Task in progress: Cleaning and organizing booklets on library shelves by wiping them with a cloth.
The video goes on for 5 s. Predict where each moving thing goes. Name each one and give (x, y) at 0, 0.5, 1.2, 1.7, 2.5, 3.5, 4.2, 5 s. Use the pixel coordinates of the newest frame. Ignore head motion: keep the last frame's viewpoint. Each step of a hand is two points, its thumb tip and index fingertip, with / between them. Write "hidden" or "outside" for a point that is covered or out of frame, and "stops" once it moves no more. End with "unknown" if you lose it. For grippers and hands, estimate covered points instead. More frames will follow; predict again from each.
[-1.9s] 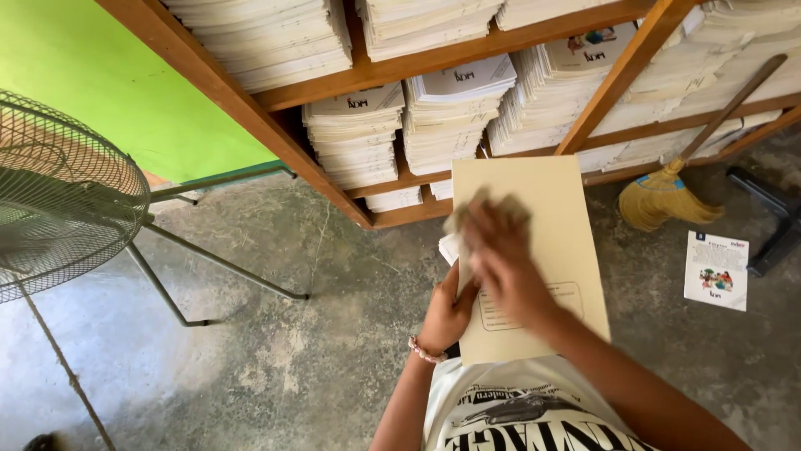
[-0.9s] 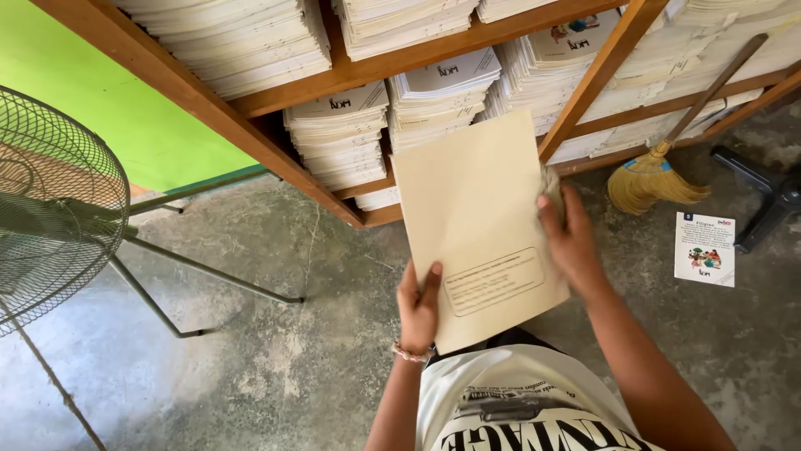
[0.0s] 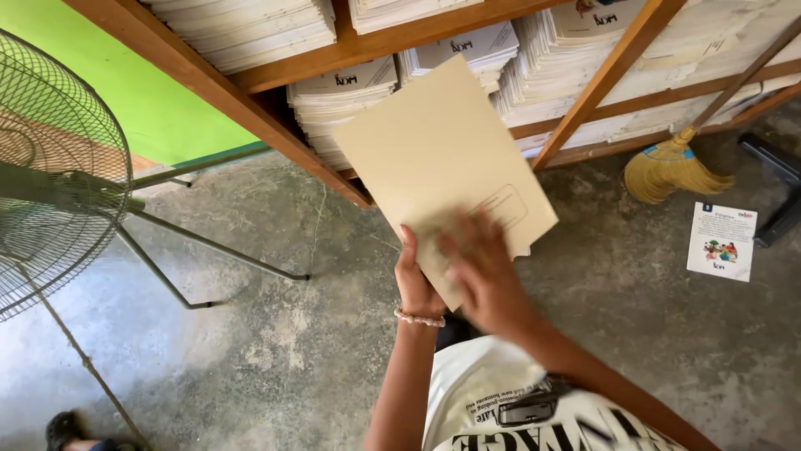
gray cleaning cloth: (448, 244) (540, 247) (473, 224) stops
Filipino 5 booklet: (446, 175) (377, 236) (434, 230) (542, 226) outside outside outside hidden
left hand: (410, 225)/(433, 211) (352, 268)/(380, 257) (425, 246)/(444, 239) (506, 265)/(461, 235) (383, 100)/(311, 36) outside outside (476, 35)/outside
right hand: (456, 262)/(443, 226) (534, 214)/(536, 211) (450, 279)/(451, 232) (561, 278)/(555, 254) (637, 29)/outside outside outside (484, 43)/(474, 9)

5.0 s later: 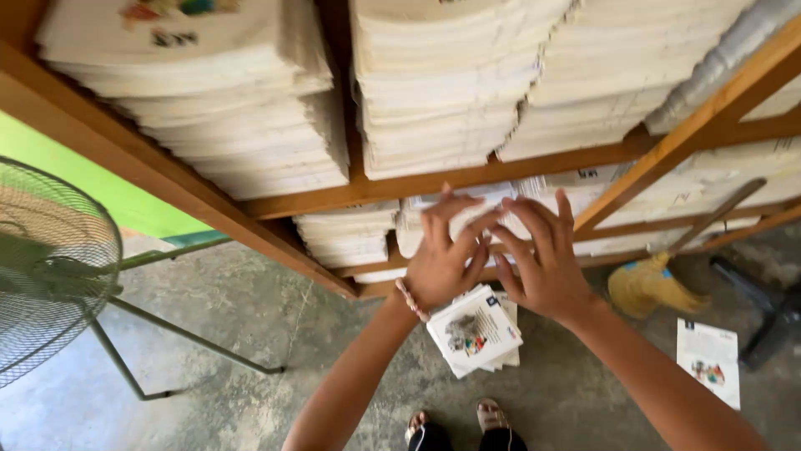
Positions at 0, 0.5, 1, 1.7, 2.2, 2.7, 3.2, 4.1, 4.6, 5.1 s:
gray cleaning cloth: (462, 331) (462, 331) (462, 331) (482, 345) (491, 331) (560, 349) (608, 389) (575, 428) (506, 436) outside
Filipino 5 booklet: (476, 331) (476, 331) (476, 331) (476, 333) (490, 329) (528, 348) (556, 392) outside outside outside
left hand: (489, 237)/(499, 210) (463, 344)/(469, 330) (450, 347)/(450, 331) (449, 337)/(447, 332) (457, 334)/(460, 326) (452, 385)/(454, 368) outside outside/(496, 445) outside/(497, 447) (445, 444)/(456, 409)
right hand: (498, 252)/(491, 225) (514, 355)/(500, 337) (485, 347)/(481, 334) (487, 352)/(491, 341) (492, 336)/(501, 329) (565, 359)/(578, 342) (612, 401)/(635, 385) (574, 428)/(589, 402) (504, 443)/(486, 420) outside

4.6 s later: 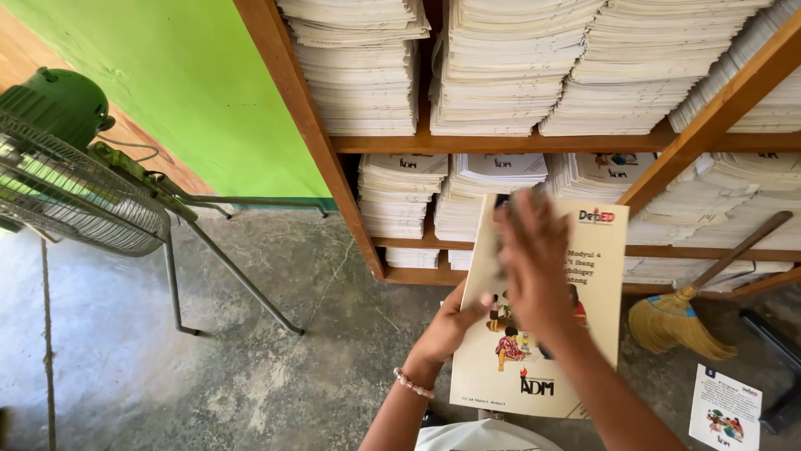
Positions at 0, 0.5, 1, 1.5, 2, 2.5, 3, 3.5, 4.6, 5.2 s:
gray cleaning cloth: (511, 238) (501, 289) (510, 301) (576, 272) (645, 304) (490, 277) (482, 275) (488, 309) (528, 345) (475, 322)
Filipino 5 booklet: (542, 308) (538, 292) (553, 240) (515, 257) (540, 295) (537, 288) (539, 299) (514, 235) (427, 303) (448, 308)
left hand: (499, 296)/(500, 285) (461, 273)/(470, 276) (458, 236)/(505, 247) (477, 261)/(515, 245) (495, 308)/(489, 286) (497, 301)/(500, 286) (506, 347)/(503, 328) (462, 264)/(468, 249) (418, 316)/(407, 296) (436, 319)/(436, 308)
right hand: (508, 250)/(500, 210) (503, 310)/(493, 273) (507, 324)/(497, 289) (612, 285)/(609, 261) (587, 283)/(609, 271) (536, 288)/(521, 249) (482, 285)/(474, 251) (490, 340)/(482, 305) (544, 315)/(551, 316) (453, 347)/(466, 309)

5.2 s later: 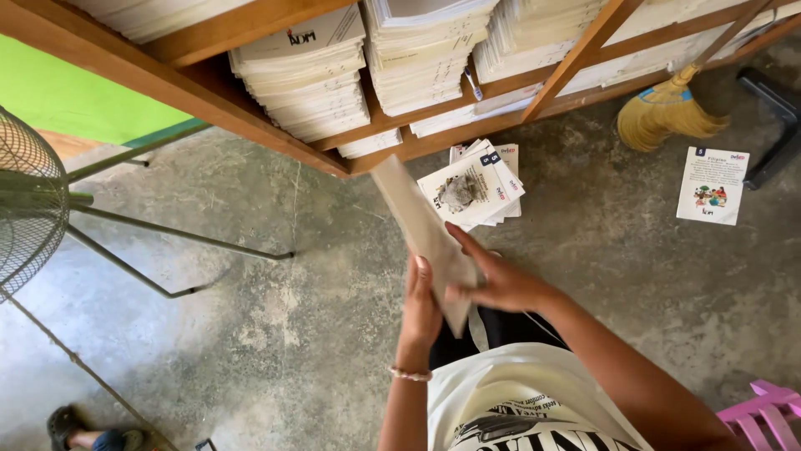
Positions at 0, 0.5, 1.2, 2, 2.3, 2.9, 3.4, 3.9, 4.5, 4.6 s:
Filipino 5 booklet: (428, 241) (531, 187) hidden outside outside outside hidden hidden hidden hidden
left hand: (418, 255)/(414, 230) (485, 240)/(443, 197) outside outside outside outside (452, 132)/(448, 112) (434, 185)/(441, 176) (446, 189)/(447, 181) (449, 190)/(450, 178)
right hand: (449, 288)/(451, 223) (578, 249)/(565, 213) unknown

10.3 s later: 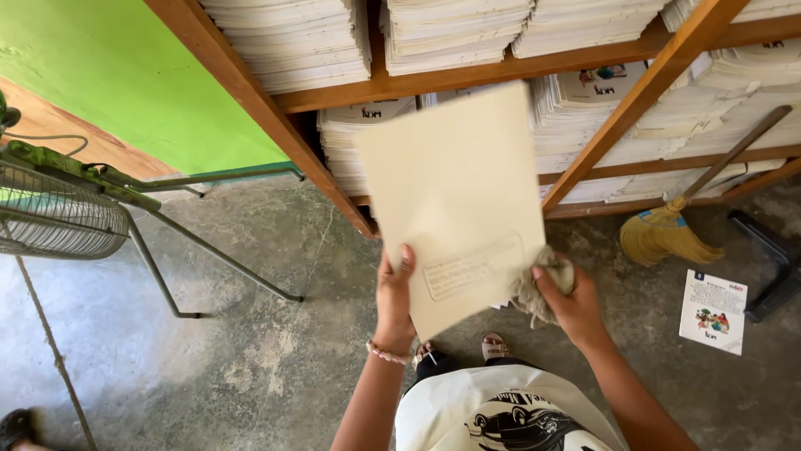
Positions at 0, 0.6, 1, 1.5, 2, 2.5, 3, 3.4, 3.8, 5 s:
gray cleaning cloth: (542, 286) (482, 264) (553, 263) (512, 270) (506, 256) stops
Filipino 5 booklet: (454, 207) (494, 206) (435, 217) (421, 258) (476, 257) (533, 231) outside outside outside outside
left hand: (407, 246)/(407, 228) (440, 226)/(464, 213) (392, 238)/(407, 225) (391, 274)/(398, 268) (467, 257)/(477, 249) (493, 276)/(450, 235) (484, 78)/outside outside outside outside
right hand: (530, 275)/(535, 265) (488, 285)/(486, 238) (572, 239)/(567, 229) (539, 235)/(541, 236) (471, 318)/(480, 252) (583, 297)/(583, 251) (659, 9)/outside outside outside outside

